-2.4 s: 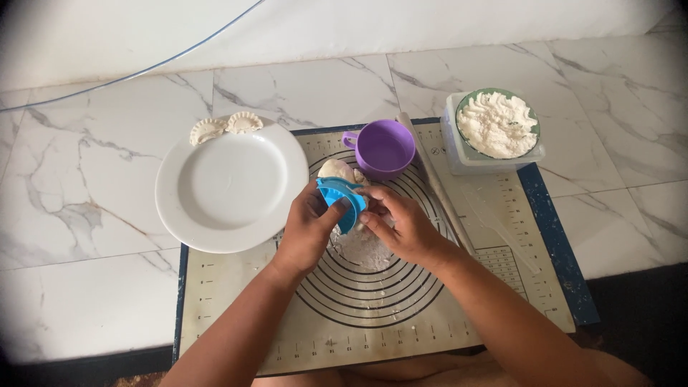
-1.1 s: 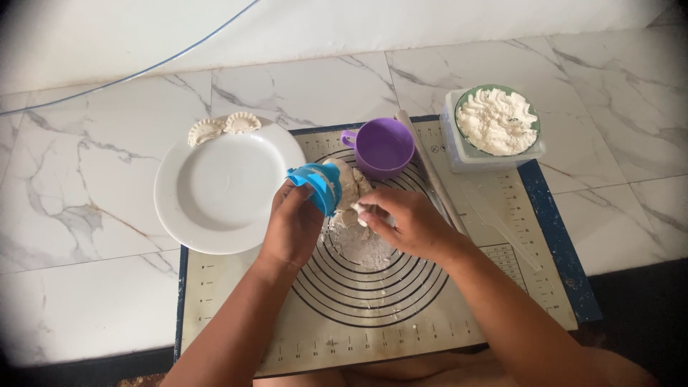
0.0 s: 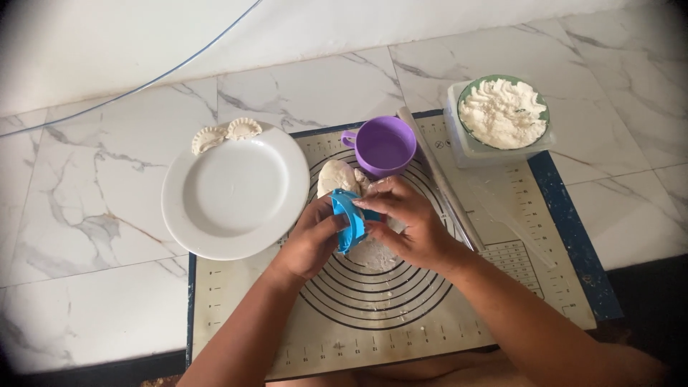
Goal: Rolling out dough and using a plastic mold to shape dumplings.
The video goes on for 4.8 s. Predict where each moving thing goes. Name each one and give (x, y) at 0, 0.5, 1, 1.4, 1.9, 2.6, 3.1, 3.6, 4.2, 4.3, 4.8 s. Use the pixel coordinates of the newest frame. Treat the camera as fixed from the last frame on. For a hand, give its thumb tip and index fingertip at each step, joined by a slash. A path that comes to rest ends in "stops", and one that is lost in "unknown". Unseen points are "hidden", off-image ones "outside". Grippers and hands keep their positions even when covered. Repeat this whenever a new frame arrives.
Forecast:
blue plastic dumpling mold: (348, 220) (344, 213) (316, 194) (356, 208) (360, 189) (359, 187) (359, 181) (359, 176) (370, 182) stops
crimped dumpling: hidden hidden hidden hidden (360, 190) (351, 192) (352, 186) (365, 191) (374, 196) (375, 196) (380, 198)
left hand: (347, 221)/(362, 216) (342, 210)/(354, 205) (301, 201)/(306, 197) (350, 222)/(363, 199) (368, 217)/(354, 208) (331, 201)/(344, 199) (331, 197)/(347, 190) (346, 209)/(348, 198) (356, 213)/(356, 202) (356, 215)/(357, 203) (359, 219)/(359, 205)
right hand: (365, 226)/(355, 206) (364, 216)/(363, 212) (368, 224)/(364, 222) (374, 225)/(374, 196) (369, 215)/(376, 192) (380, 192)/(378, 177) (391, 182)/(390, 168) (358, 207)/(363, 181) (360, 215)/(375, 190) (362, 215)/(375, 189) (364, 217)/(377, 195)

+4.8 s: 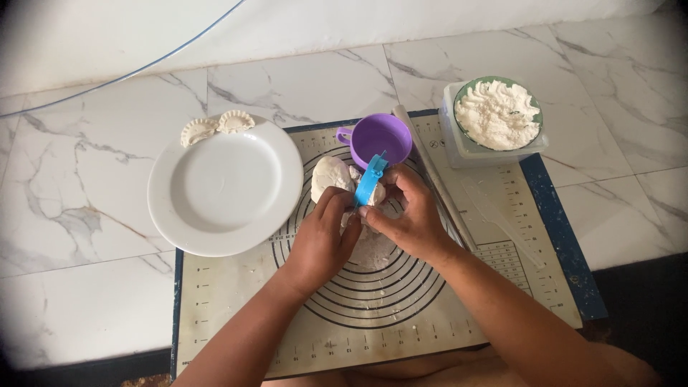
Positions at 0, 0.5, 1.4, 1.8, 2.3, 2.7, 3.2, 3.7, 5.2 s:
blue plastic dumpling mold: (370, 180) (359, 171) (251, 132) (149, 136) (110, 153) (105, 157) (124, 155) (134, 151) (197, 139)
crimped dumpling: (377, 193) (383, 184) (376, 198) (367, 207) (273, 160) (191, 150) (191, 149) (181, 152) (181, 152)
left hand: (355, 215)/(355, 201) (341, 201)/(344, 191) (236, 157)/(247, 151) (140, 163)/(155, 153) (106, 173)/(117, 168) (105, 175)/(118, 171) (120, 171)/(135, 165) (133, 169)/(146, 165) (192, 159)/(199, 157)
right hand: (361, 213)/(374, 190) (365, 204)/(379, 184) (377, 194)/(375, 179) (374, 208)/(376, 186) (289, 165)/(285, 142) (200, 153)/(195, 135) (212, 142)/(207, 134) (263, 130)/(257, 118) (359, 207)/(362, 186)

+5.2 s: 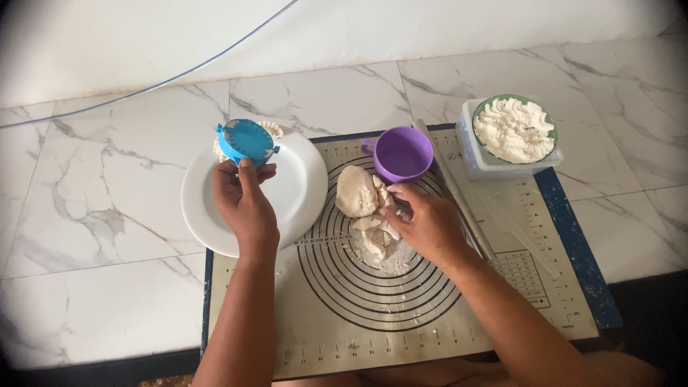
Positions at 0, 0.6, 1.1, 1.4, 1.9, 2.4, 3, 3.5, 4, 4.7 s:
blue plastic dumpling mold: (246, 142) (248, 143) (253, 144) (253, 142) (256, 143) (260, 144) (268, 143) (268, 144) (270, 144) (277, 145)
small lump of dough scraps: (372, 234) (372, 234) (378, 233) (371, 229) (368, 238) (366, 238) (372, 249) (368, 248) (372, 253) (366, 244)
left hand: (242, 160)/(245, 159) (244, 161)/(246, 160) (247, 161)/(250, 160) (248, 160)/(253, 159) (253, 161)/(257, 160) (257, 163)/(260, 163) (265, 161)/(269, 160) (267, 162)/(271, 161) (268, 163)/(270, 163) (276, 163)/(277, 161)
right hand: (390, 210)/(393, 190) (387, 205)/(380, 178) (391, 223)/(392, 199) (363, 242)/(383, 201) (365, 257)/(352, 226) (351, 265)/(350, 261) (351, 269)/(373, 214) (352, 268)/(358, 226) (362, 281)/(355, 228) (351, 251)/(366, 233)

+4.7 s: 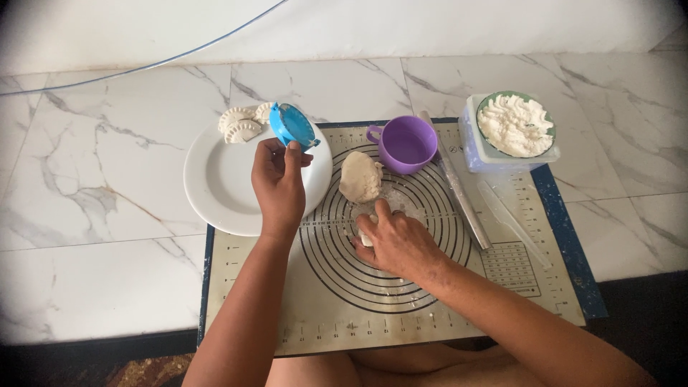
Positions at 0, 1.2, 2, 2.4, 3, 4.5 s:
blue plastic dumpling mold: (294, 127) (296, 128) (300, 128) (305, 129) (309, 130) (310, 131)
small lump of dough scraps: (368, 233) (394, 234) (385, 221) (381, 224) (383, 219) (374, 224)
left hand: (292, 145)/(292, 143) (294, 145)/(296, 143) (301, 145)/(302, 144) (305, 148)/(305, 146) (312, 150)/(309, 146) (312, 152)/(310, 149)
right hand: (355, 238)/(370, 222) (390, 235)/(397, 223) (369, 218)/(391, 201) (374, 218)/(389, 210) (367, 217)/(391, 204) (371, 230)/(384, 217)

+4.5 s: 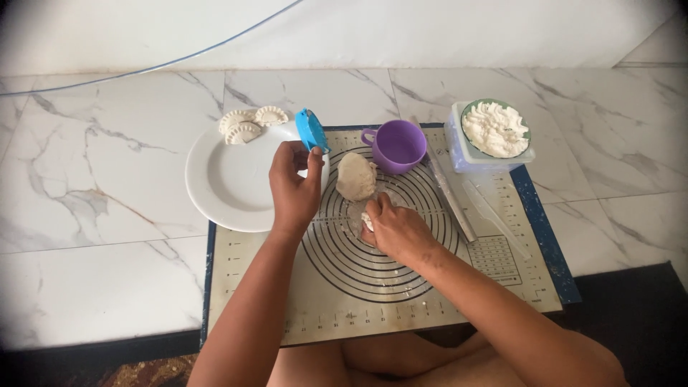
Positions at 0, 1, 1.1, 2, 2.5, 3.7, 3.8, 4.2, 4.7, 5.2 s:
small lump of dough scraps: (369, 220) (388, 219) (386, 215) (392, 219) (396, 214) (387, 210) (398, 203) (379, 227) (377, 241) (398, 238)
right hand: (366, 225)/(378, 214) (387, 241)/(383, 208) (382, 238)/(386, 199) (377, 221)/(395, 206) (380, 223)/(399, 194) (377, 206)/(389, 206) (389, 204)/(397, 208) (371, 230)/(372, 210) (366, 249)/(365, 232) (335, 233)/(341, 217)

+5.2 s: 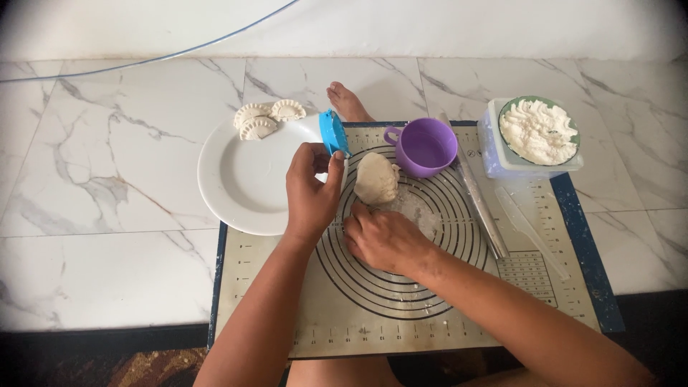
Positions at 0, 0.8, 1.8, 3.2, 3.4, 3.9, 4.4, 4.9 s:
small lump of dough scraps: (415, 248) (449, 244) (445, 263) (393, 243) (397, 252) (398, 233) (388, 232) (429, 229)
right hand: (347, 237)/(354, 221) (444, 247)/(448, 243) (441, 240)/(449, 242) (384, 248)/(387, 221) (391, 261)/(388, 234) (403, 242)/(394, 219) (390, 249)/(375, 238) (427, 240)/(421, 219)

